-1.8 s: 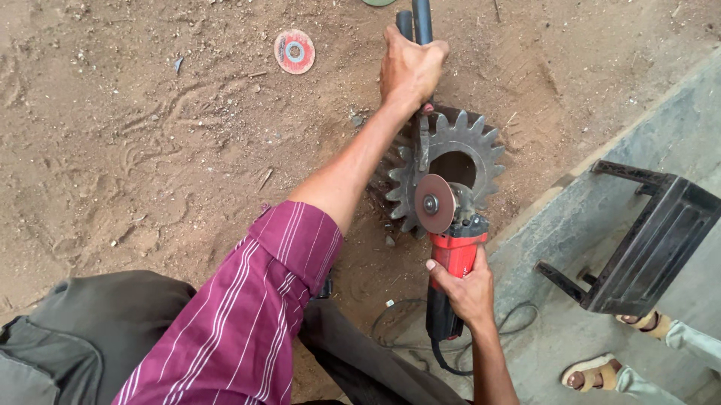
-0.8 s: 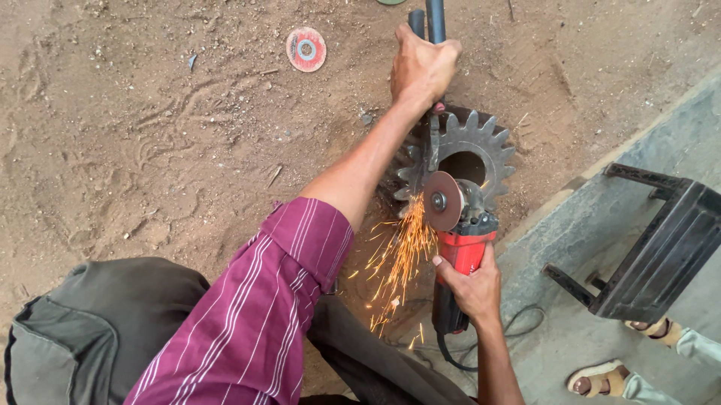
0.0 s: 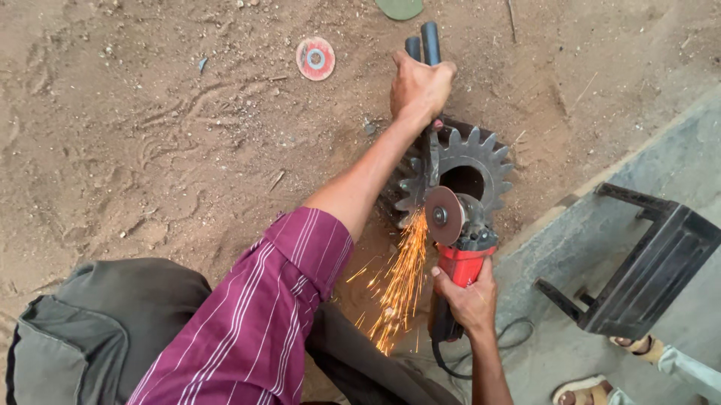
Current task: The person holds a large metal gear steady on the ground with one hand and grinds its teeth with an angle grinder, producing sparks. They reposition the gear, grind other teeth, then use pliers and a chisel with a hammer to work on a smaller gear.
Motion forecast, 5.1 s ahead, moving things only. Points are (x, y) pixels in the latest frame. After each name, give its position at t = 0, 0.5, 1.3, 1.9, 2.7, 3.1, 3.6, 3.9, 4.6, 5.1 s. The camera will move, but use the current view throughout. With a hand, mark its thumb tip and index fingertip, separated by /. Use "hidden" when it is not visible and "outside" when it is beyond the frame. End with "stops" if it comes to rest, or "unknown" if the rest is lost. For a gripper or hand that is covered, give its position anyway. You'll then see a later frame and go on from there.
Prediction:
right hand: (437, 268)/(466, 250) (435, 268)/(466, 248) (435, 266)/(467, 248) (436, 267)/(466, 249) (438, 268)/(471, 245) (440, 269)/(472, 249) (444, 266)/(474, 251) (444, 266)/(476, 245) stops

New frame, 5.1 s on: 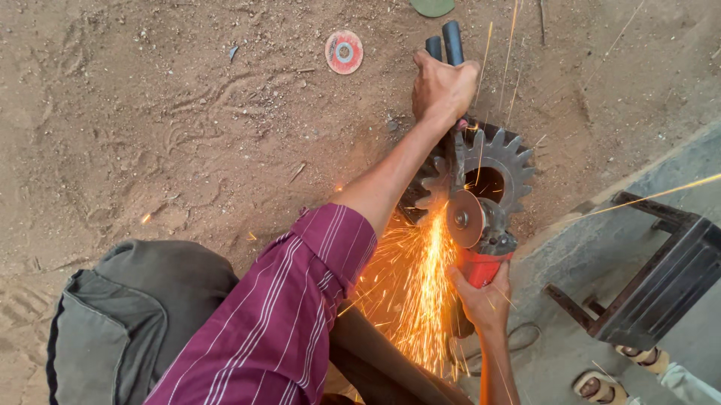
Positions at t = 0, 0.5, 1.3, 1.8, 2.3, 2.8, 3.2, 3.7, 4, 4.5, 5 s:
red and black angle grinder: (480, 268) (481, 266) (482, 265) (484, 264) (484, 264) (485, 265) (487, 262) (488, 261) (499, 297) (458, 303) (460, 299)
black-handled pliers: (453, 106) (454, 105) (456, 103) (456, 102) (456, 101) (456, 102) (456, 103) (456, 102) (420, 123) (368, 175) (364, 178)
small flat metal piece: hidden hidden hidden hidden hidden hidden hidden hidden (466, 181) (443, 169) (438, 189)
left hand: (470, 69)/(432, 66) (468, 71)/(435, 67) (469, 68)/(434, 64) (471, 62)/(430, 61) (469, 68)/(435, 64) (469, 64)/(435, 66) (468, 63)/(433, 65) (469, 59)/(429, 61) (420, 72)/(388, 71) (346, 155)/(333, 163) (333, 162)/(318, 148)
right hand: (451, 268)/(486, 249) (452, 265)/(485, 247) (455, 266)/(488, 245) (456, 264)/(486, 247) (456, 265)/(486, 246) (459, 267)/(488, 250) (458, 267)/(493, 247) (463, 269)/(491, 253) (480, 290)/(503, 277) (442, 298)/(468, 287) (442, 295)/(467, 285)

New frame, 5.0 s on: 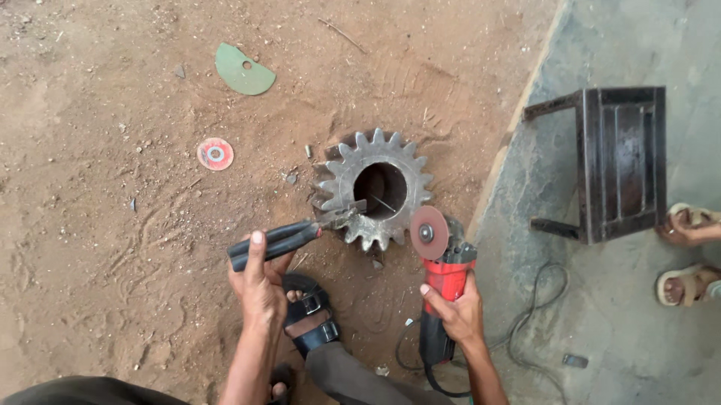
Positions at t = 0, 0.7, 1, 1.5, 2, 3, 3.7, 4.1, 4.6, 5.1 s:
red and black angle grinder: (445, 281) (448, 306) (447, 306) (446, 306) (447, 296) (429, 274) (430, 267) (434, 263) stops
black-handled pliers: (295, 234) (276, 248) (280, 252) (293, 255) (292, 248) (302, 258) (302, 254) stops
small flat metal piece: (358, 207) (346, 218) (344, 210) (352, 206) (359, 214) stops
left hand: (257, 238)/(249, 233) (240, 260)/(237, 256) (247, 272)/(248, 289) (287, 278)/(266, 278) (261, 284)/(264, 281) (277, 299)/(282, 302) (275, 295)/(280, 301) stops
right hand: (426, 287)/(447, 266) (431, 307)/(452, 290) (430, 308)/(451, 293) (430, 308)/(448, 291) (429, 302)/(449, 281) (408, 286)/(433, 256) (408, 281)/(437, 252) (411, 278)/(439, 249) (414, 273)/(439, 250) (414, 272)/(440, 246)

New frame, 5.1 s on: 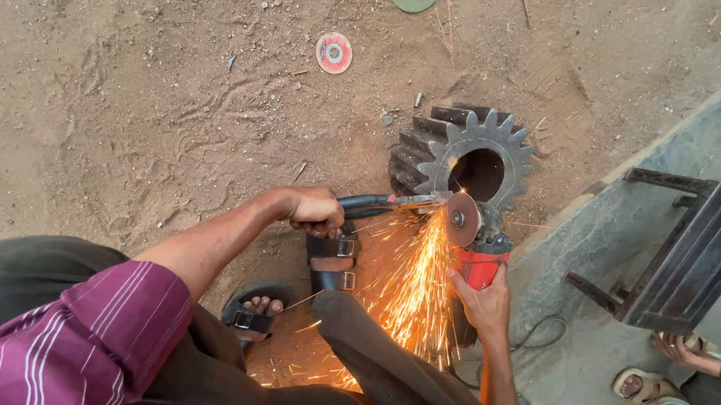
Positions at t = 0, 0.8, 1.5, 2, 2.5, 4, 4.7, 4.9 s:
red and black angle grinder: (478, 270) (476, 269) (476, 269) (478, 267) (493, 297) (456, 372) outside outside
black-handled pliers: (372, 205) (374, 205) (374, 206) (375, 206) (386, 208) (440, 235) (421, 310) (421, 310)
small flat metal piece: (442, 198) (442, 199) (441, 199) (442, 200) (455, 213) (486, 261) (506, 288) (506, 288)
left hand: (332, 229)/(332, 235) (337, 231)/(333, 235) (341, 230)/(336, 235) (340, 231)/(337, 237) (335, 214)/(333, 196) (393, 231)/(394, 188) (401, 386)/(397, 351) outside
right hand: (452, 271)/(483, 261) (451, 271)/(485, 257) (454, 276)/(480, 260) (454, 269)/(485, 251) (483, 293)/(497, 280) (458, 372)/(453, 358) outside/(439, 396) outside/(445, 390)

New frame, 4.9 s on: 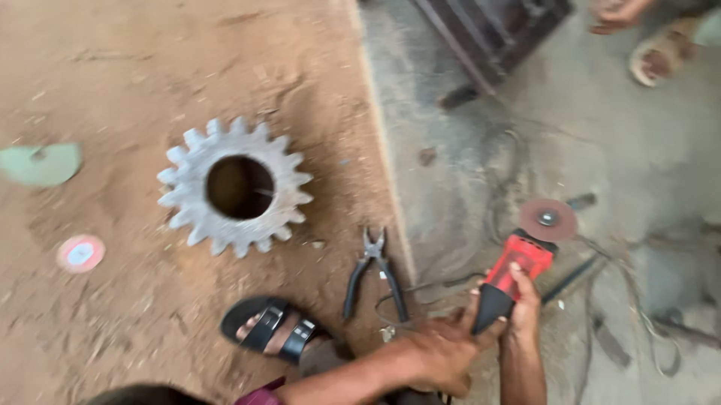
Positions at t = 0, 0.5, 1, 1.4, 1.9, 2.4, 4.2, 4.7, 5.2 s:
red and black angle grinder: (517, 267) (476, 252) (463, 252) (463, 239) (454, 249) (453, 251) hidden (471, 257) (471, 257)
small rusty metal offcut: hidden (300, 235) (300, 235) (300, 235) (295, 231) (346, 164) hidden hidden (460, 145)
left hand: (460, 368)/(501, 313) (453, 324)/(471, 298) (442, 326)/(456, 296) (325, 254)/(327, 236) (314, 243)/(314, 231) (354, 170)/(348, 168) unknown
right hand: (517, 267)/(495, 270) (477, 248)/(468, 255) (464, 246)/(455, 249) (474, 230)/(445, 227) (447, 248)/(460, 249) (442, 249)/(460, 252) outside outside (646, 403)/(641, 373)

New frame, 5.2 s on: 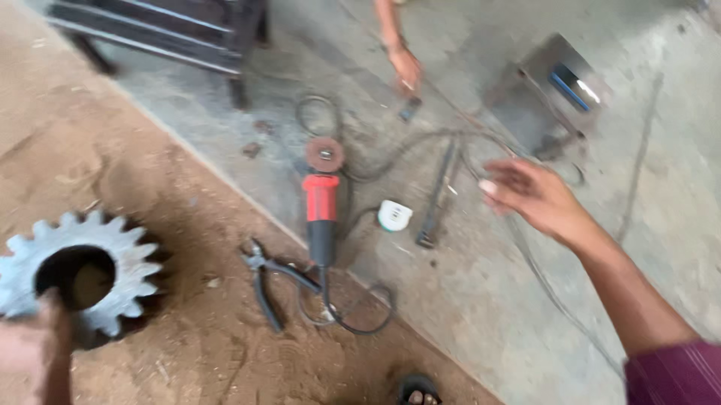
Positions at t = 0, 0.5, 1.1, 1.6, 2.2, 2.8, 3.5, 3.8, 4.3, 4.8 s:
black-handled pliers: (270, 277) (270, 277) (270, 277) (270, 277) (270, 277) (270, 277) (267, 257) (262, 258) (261, 262) (256, 254)
large metal gear: (77, 278) (88, 267) (123, 257) (186, 345) (146, 337) (137, 334) stops
blue flat metal strip: hidden hidden hidden hidden (335, 68) (157, 330) (160, 349) (154, 338) (165, 325) (160, 318)
right hand: (492, 193)/(487, 178) (135, 210)/(105, 163) (104, 228)/(70, 210) (244, 205)/(240, 198) (333, 53)/(329, 50) (177, 286)/(160, 271) (275, 266)/(277, 230) (272, 280)/(275, 231) (265, 280)/(267, 228) (263, 244)/(263, 231)

